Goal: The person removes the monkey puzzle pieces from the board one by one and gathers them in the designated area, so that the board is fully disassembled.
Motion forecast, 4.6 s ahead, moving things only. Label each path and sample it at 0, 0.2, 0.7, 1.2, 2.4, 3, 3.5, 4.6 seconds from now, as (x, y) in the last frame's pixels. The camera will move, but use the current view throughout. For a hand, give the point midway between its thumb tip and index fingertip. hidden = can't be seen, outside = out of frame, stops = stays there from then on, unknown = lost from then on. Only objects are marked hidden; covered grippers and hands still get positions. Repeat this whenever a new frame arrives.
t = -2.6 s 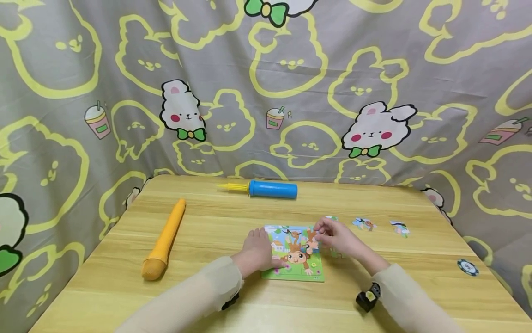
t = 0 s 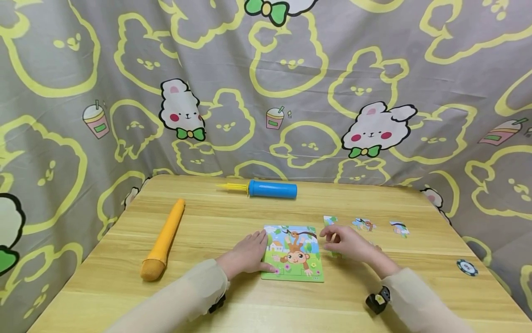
blue-green puzzle piece with monkey ear: (311, 248) (311, 248) (310, 248) (311, 247) (308, 252) (314, 246) (358, 235) (414, 255)
right hand: (324, 244) (316, 250) (308, 255) (307, 253) (311, 261) (320, 251) (366, 236) (418, 250)

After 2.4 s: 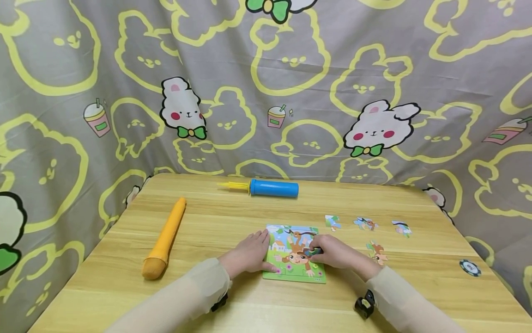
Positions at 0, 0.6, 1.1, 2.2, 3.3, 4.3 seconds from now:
blue-green puzzle piece with monkey ear: (309, 252) (315, 246) (360, 235) (416, 255) hidden (417, 256)
right hand: (312, 260) (322, 250) (367, 236) (420, 250) (358, 225) (280, 261)

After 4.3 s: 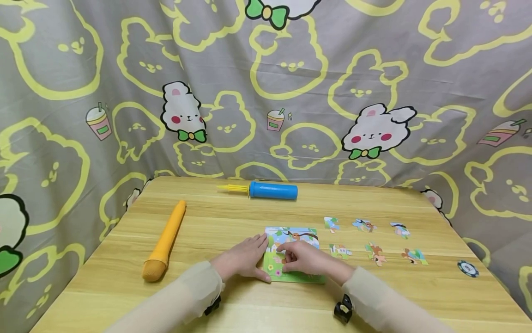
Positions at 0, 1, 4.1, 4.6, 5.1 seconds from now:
green corner puzzle piece with flowers: (275, 266) (275, 266) (350, 295) stops
right hand: (279, 262) (277, 265) (326, 264) (300, 268) (299, 271)

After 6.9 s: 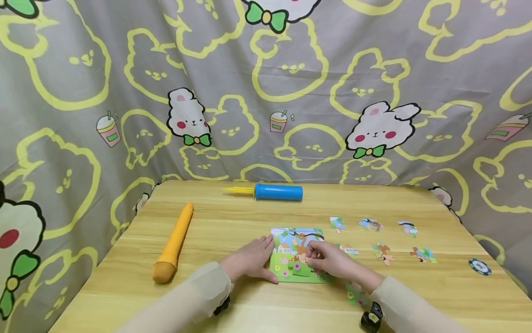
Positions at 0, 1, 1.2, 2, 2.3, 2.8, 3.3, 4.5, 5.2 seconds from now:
green edge puzzle piece with monkey chin: (301, 267) (303, 265) (310, 260) (386, 280) (401, 292) (405, 298) (404, 298) hidden hidden
right hand: (309, 264) (314, 262) (319, 257) (394, 273) (410, 286) (413, 291) (402, 279) (318, 265) (318, 268)

